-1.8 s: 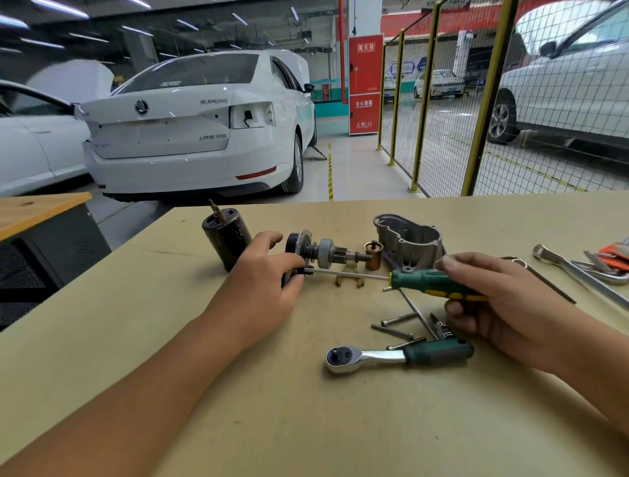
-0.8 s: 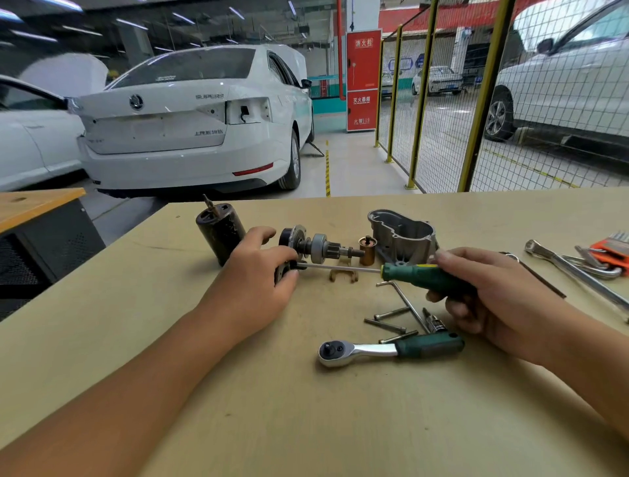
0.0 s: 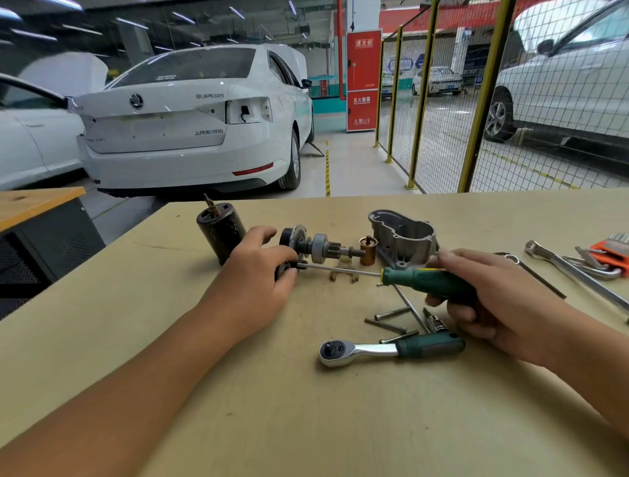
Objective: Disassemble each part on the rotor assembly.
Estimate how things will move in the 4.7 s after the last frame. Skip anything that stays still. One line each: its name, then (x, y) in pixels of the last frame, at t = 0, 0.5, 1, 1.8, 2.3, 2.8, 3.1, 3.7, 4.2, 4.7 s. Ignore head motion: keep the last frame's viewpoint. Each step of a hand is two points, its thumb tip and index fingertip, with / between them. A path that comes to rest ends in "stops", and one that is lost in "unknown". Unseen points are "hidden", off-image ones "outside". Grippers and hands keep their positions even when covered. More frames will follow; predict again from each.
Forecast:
left hand: (289, 271)/(294, 259) (289, 272)/(293, 260) (290, 272)/(294, 259) (291, 271)/(295, 258) (291, 271)/(295, 258) (290, 269)/(295, 257) (286, 268)/(294, 259) (286, 263)/(294, 258) (281, 262)/(289, 260) (253, 250)/(256, 228)
right hand: (436, 252)/(421, 268) (436, 257)/(425, 271) (437, 254)/(427, 265) (438, 255)/(422, 268) (437, 257)/(425, 264) (432, 282)/(427, 261) (435, 252)/(424, 268) (432, 287)/(426, 262) (430, 287)/(425, 262) (424, 272)/(420, 267)

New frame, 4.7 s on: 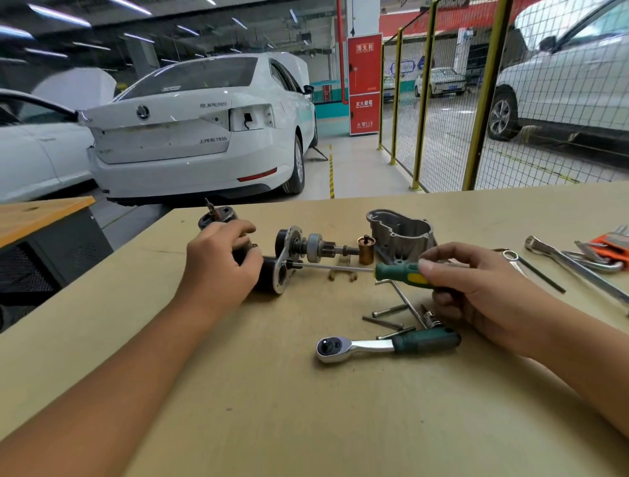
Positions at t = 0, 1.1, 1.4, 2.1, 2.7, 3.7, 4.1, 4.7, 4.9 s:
left hand: (252, 250)/(255, 229) (260, 249)/(262, 260) (285, 264)/(293, 256) (282, 264)/(284, 260) (283, 266)/(284, 265) (287, 279)/(257, 230) (287, 276)/(254, 229) (278, 273)/(274, 243) (276, 271)/(284, 260)
right hand: (418, 267)/(415, 263) (424, 272)/(418, 257) (424, 246)/(414, 261) (418, 279)/(415, 254) (424, 247)/(411, 257) (421, 267)/(418, 254) (420, 261)/(417, 255) (414, 268)/(412, 256) (416, 275)/(413, 256)

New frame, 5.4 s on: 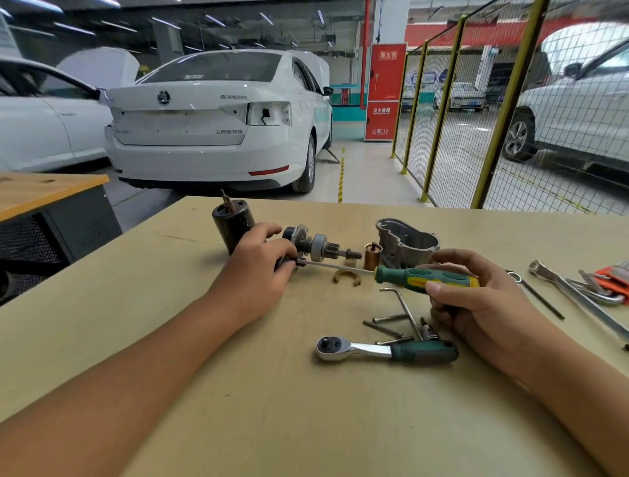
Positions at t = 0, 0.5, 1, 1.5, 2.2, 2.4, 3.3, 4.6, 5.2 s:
left hand: (287, 264)/(290, 257) (290, 279)/(289, 247) (290, 274)/(294, 252) (287, 274)/(294, 256) (289, 278)/(293, 241) (289, 276)/(292, 257) (288, 277)/(278, 223) (288, 271)/(297, 258) (283, 260)/(290, 261)
right hand: (426, 293)/(426, 264) (421, 289)/(419, 267) (426, 267)/(422, 266) (431, 262)/(422, 271) (426, 257)/(416, 273) (420, 292)/(423, 268) (429, 284)/(424, 268) (424, 297)/(423, 270) (423, 279)/(417, 270)

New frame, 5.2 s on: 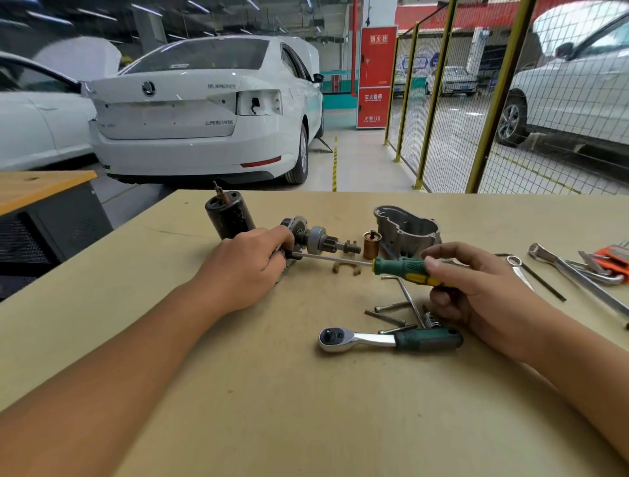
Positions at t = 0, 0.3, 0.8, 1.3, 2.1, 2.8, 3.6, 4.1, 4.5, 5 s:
green and yellow screwdriver: (388, 267) (387, 266) (388, 265) (388, 266) (386, 265) (387, 258) (398, 255) stops
left hand: (281, 251)/(289, 252) (280, 251)/(288, 250) (280, 252)/(289, 250) (280, 253)/(290, 251) (279, 251)/(293, 226) (282, 252)/(284, 229) (295, 250)/(302, 240) (293, 272)/(302, 238) (294, 275)/(301, 239) (292, 280)/(300, 242)
right hand: (426, 265)/(419, 256) (424, 284)/(422, 257) (420, 277)/(418, 253) (426, 247)/(421, 252) (421, 262)/(414, 255) (424, 267)/(423, 249) (435, 256)/(434, 240) (433, 256)/(430, 239) (434, 250)/(428, 239) (437, 236)/(424, 246)

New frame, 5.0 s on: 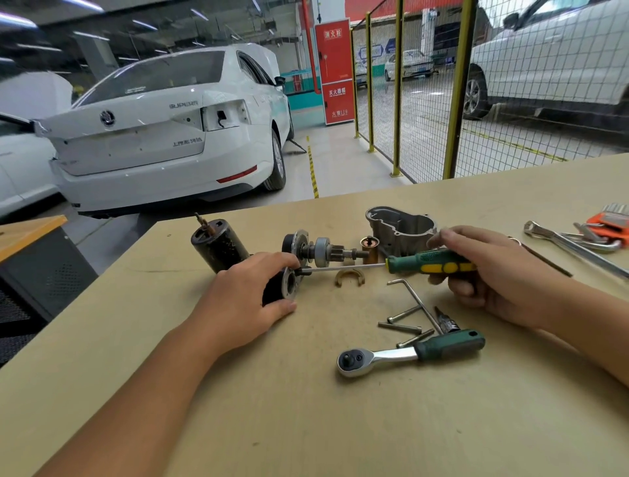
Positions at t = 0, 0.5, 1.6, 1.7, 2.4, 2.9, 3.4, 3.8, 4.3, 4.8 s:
left hand: (296, 303)/(297, 263) (293, 303)/(295, 264) (292, 304)/(293, 262) (292, 303)/(292, 259) (292, 303)/(292, 249) (291, 301)/(293, 262) (292, 302)/(293, 264) (292, 302)/(295, 260) (287, 271)/(294, 267) (281, 271)/(291, 264)
right hand: (438, 236)/(425, 246) (435, 249)/(427, 244) (439, 234)/(423, 247) (436, 251)/(426, 247) (437, 235)/(423, 251) (434, 255)/(428, 242) (434, 276)/(427, 247) (435, 276)/(428, 248) (426, 280)/(420, 254) (431, 282)/(427, 256)

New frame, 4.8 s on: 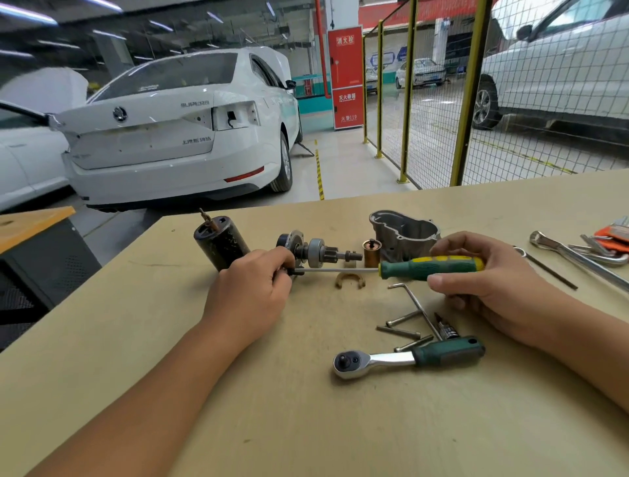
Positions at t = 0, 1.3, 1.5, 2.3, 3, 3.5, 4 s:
green and yellow screwdriver: (394, 269) (392, 272) (394, 270) (407, 263) (417, 258) (403, 267) (399, 279)
rotor assembly with pinion shaft, plate and black cylinder: (295, 253) (294, 254) (298, 258) (296, 258) (292, 262) (286, 274) (287, 278)
left hand: (281, 270)/(291, 265) (288, 272)/(293, 270) (283, 275)/(292, 266) (272, 306)/(282, 290) (286, 280)/(278, 241) (260, 261)/(278, 263) (261, 263)/(279, 266)
right hand: (430, 288)/(428, 262) (425, 276)/(419, 260) (429, 278)/(424, 258) (442, 283)/(440, 250) (457, 256)/(449, 246) (446, 269)/(440, 254) (439, 277)/(432, 263)

